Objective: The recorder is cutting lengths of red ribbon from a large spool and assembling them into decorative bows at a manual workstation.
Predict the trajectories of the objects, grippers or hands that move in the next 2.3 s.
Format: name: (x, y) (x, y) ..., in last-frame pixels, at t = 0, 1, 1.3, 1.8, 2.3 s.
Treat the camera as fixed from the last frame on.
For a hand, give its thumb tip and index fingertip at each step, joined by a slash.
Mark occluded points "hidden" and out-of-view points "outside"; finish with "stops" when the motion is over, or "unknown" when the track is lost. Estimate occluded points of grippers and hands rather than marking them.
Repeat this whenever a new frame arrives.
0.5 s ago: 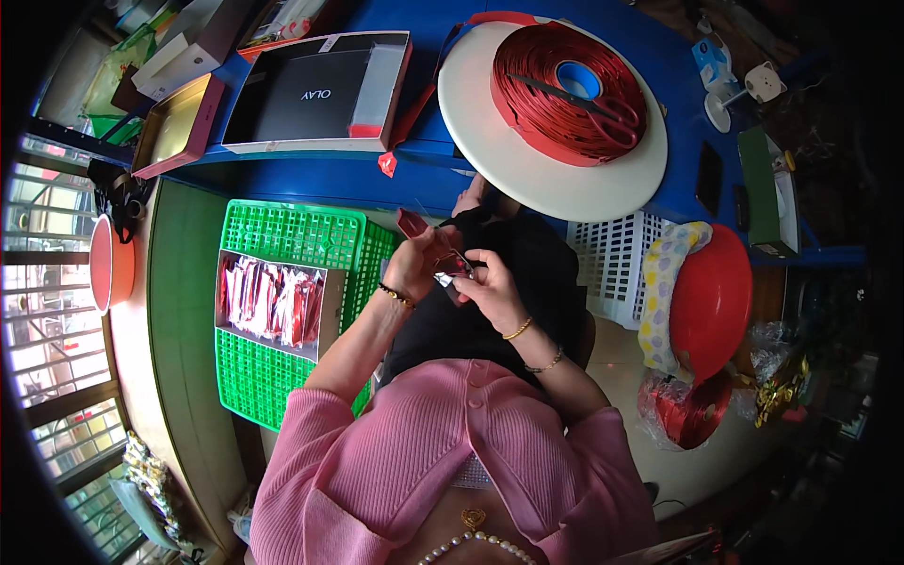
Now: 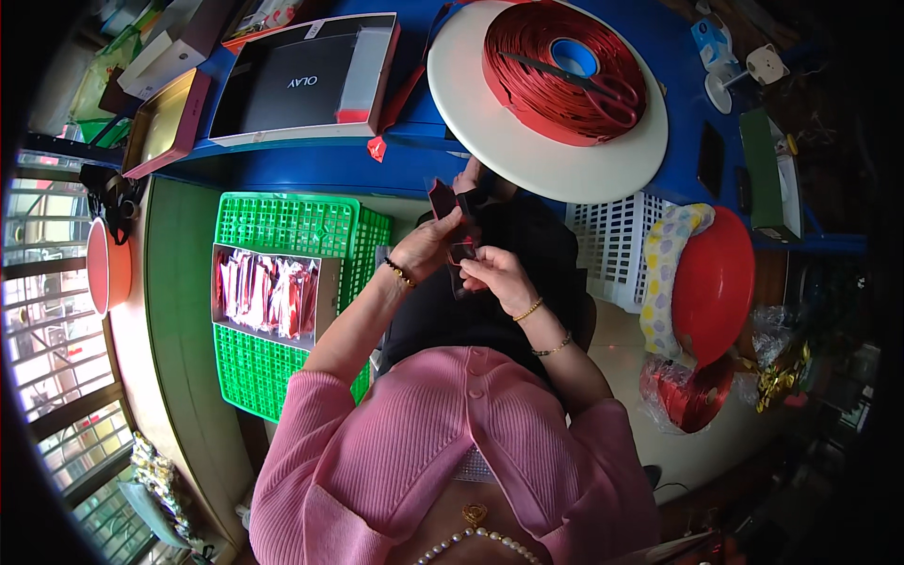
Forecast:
left hand: (453, 211)/(473, 224) (451, 256)/(448, 266) (444, 263)/(444, 270) (435, 258)/(436, 270) (432, 270)/(443, 261)
right hand: (464, 263)/(464, 267) (448, 286)/(459, 283) (536, 263)/(542, 263) (669, 274)/(663, 275) (668, 279)/(678, 286)

